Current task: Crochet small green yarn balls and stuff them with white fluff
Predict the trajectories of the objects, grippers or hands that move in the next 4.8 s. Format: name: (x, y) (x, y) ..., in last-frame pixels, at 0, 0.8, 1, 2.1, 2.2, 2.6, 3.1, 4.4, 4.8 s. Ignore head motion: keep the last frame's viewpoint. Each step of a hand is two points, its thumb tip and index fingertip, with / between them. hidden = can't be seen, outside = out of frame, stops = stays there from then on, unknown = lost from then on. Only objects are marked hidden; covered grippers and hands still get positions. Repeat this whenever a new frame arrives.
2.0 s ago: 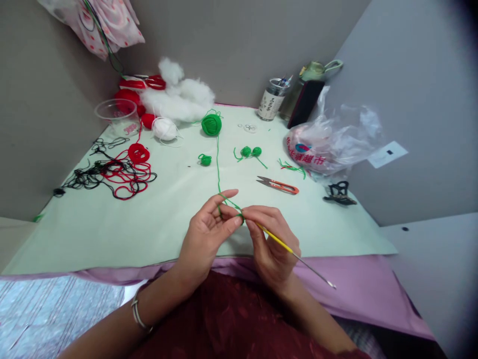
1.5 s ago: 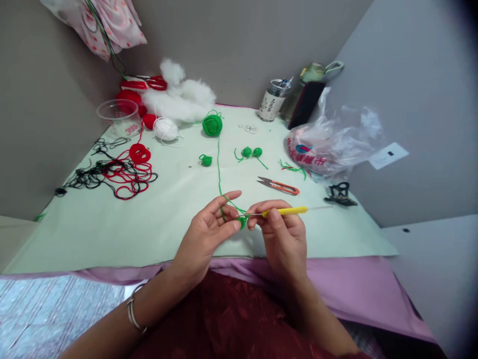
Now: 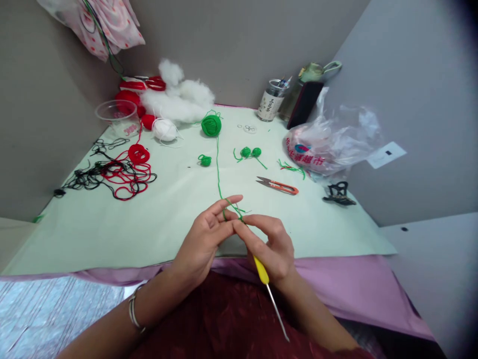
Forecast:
yellow-handled crochet hook: (261, 270) (305, 231) (289, 224) (264, 268) (296, 250) (298, 232) (289, 229) (292, 258) (295, 245)
right hand: (244, 233)/(230, 228) (267, 218)/(255, 216) (260, 216)/(248, 217) (246, 234)/(233, 228) (258, 230)/(245, 222) (263, 221)/(251, 221) (253, 221)/(243, 217) (255, 235)/(243, 227) (258, 228)/(245, 220)

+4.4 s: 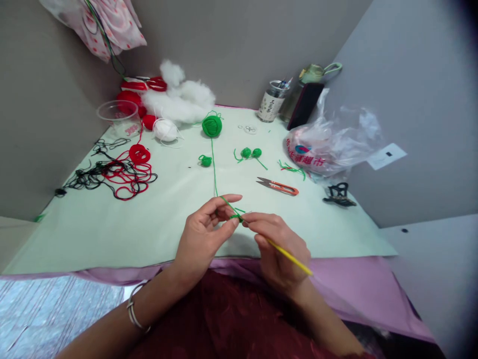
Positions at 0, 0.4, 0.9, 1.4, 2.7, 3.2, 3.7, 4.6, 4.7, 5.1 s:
yellow-handled crochet hook: (291, 258) (295, 245) (263, 260) (305, 227) (258, 266) (308, 234) (276, 249) (278, 211) (282, 208) (295, 244)
left hand: (243, 218)/(242, 199) (237, 212)/(240, 197) (247, 217)/(247, 199) (242, 213)/(243, 202) (245, 216)/(240, 191) (240, 213)/(236, 192) (237, 217)/(233, 191) (228, 213)/(230, 195) (229, 212)/(232, 196) (231, 214)/(232, 198)
right hand: (255, 235)/(243, 227) (258, 228)/(245, 221) (247, 229)/(235, 221) (273, 217)/(260, 215) (244, 232)/(231, 223) (269, 222)/(255, 219) (241, 225)/(225, 219) (252, 208)/(238, 208) (261, 207)/(245, 208) (258, 231)/(241, 227)

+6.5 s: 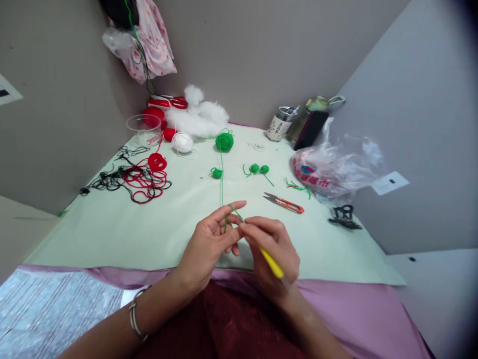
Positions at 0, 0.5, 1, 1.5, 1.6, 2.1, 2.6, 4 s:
yellow-handled crochet hook: (272, 263) (297, 238) (305, 239) (267, 278) (304, 259) (270, 271) (292, 252) (312, 255)
left hand: (252, 225)/(247, 203) (252, 230)/(248, 209) (246, 228)/(247, 213) (247, 226)/(248, 211) (244, 224)/(246, 209) (254, 228)/(250, 209) (253, 229)/(246, 209) (251, 231)/(246, 207)
right hand: (249, 236)/(241, 227) (264, 227)/(256, 225) (277, 233)/(263, 229) (252, 245)/(243, 236) (268, 241)/(255, 233) (249, 240)/(241, 230) (261, 237)/(252, 231) (278, 245)/(264, 240)

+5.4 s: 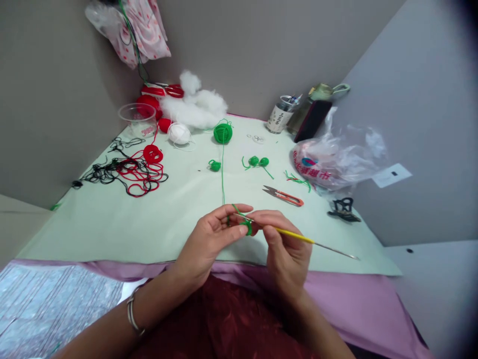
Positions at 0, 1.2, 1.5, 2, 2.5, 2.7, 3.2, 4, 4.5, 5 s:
yellow-handled crochet hook: (294, 235) (304, 252) (295, 247) (297, 233) (304, 225) (312, 252) (308, 259) (298, 236) (304, 223) (302, 281)
right hand: (264, 225)/(254, 224) (268, 234)/(256, 226) (260, 231)/(249, 226) (271, 223)/(262, 223) (283, 223)/(269, 224) (276, 239)/(263, 233) (271, 238)/(257, 229) (270, 226)/(259, 225) (284, 221)/(269, 224) (266, 256)/(251, 240)

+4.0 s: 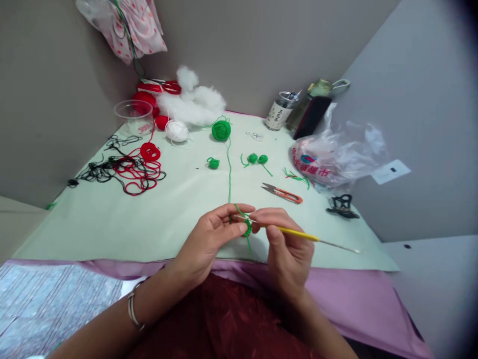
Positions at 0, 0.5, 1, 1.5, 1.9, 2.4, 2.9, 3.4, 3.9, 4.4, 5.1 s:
yellow-handled crochet hook: (297, 233) (303, 221) (301, 279) (276, 281) (313, 240) (304, 247) (321, 183) (283, 174) (268, 189) (266, 198) (270, 197)
small green crochet piece: (247, 227) (246, 232) (245, 228) (242, 226) (243, 227) (239, 221) (257, 201) (248, 177) hidden hidden hidden
left hand: (252, 222)/(252, 207) (250, 224)/(254, 212) (249, 226)/(249, 208) (252, 227)/(250, 208) (249, 224)/(252, 207) (248, 218)/(251, 205) (262, 195)/(256, 196) (257, 168)/(248, 173) (249, 177)/(239, 174) (246, 186)/(241, 184) (247, 178)/(234, 180)
right hand: (269, 223)/(258, 222) (283, 219)/(268, 222) (264, 254)/(249, 238) (249, 244)/(240, 232) (281, 229)/(268, 228) (267, 230)/(258, 223) (271, 188)/(261, 188) (258, 176)/(256, 184) (249, 163)/(252, 176) (255, 166)/(255, 177) (243, 181)/(239, 186)

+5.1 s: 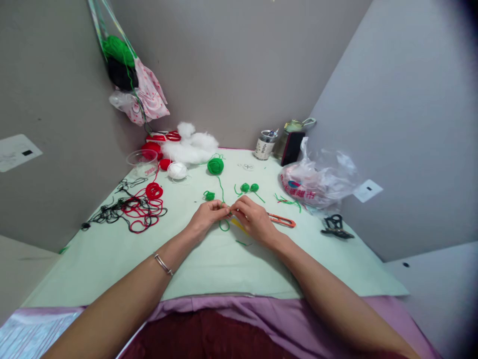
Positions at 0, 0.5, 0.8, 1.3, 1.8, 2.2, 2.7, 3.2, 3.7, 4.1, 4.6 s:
left hand: (236, 209)/(227, 211) (236, 210)/(230, 209) (236, 211)/(229, 209) (237, 210)/(229, 211) (237, 215)/(230, 212) (238, 219)/(233, 215) (234, 205)/(230, 212) (236, 214)/(229, 209) (234, 208)/(235, 215) (236, 212)/(230, 212) (235, 213)/(234, 212)
right hand: (235, 211)/(232, 216) (234, 208)/(233, 210) (233, 210)/(235, 210) (234, 210)/(234, 211) (234, 206)/(235, 209) (237, 200)/(236, 202) (236, 206)/(237, 207) (239, 198)/(241, 200) (229, 217)/(226, 218) (233, 209)/(233, 206) (233, 209)/(231, 204)

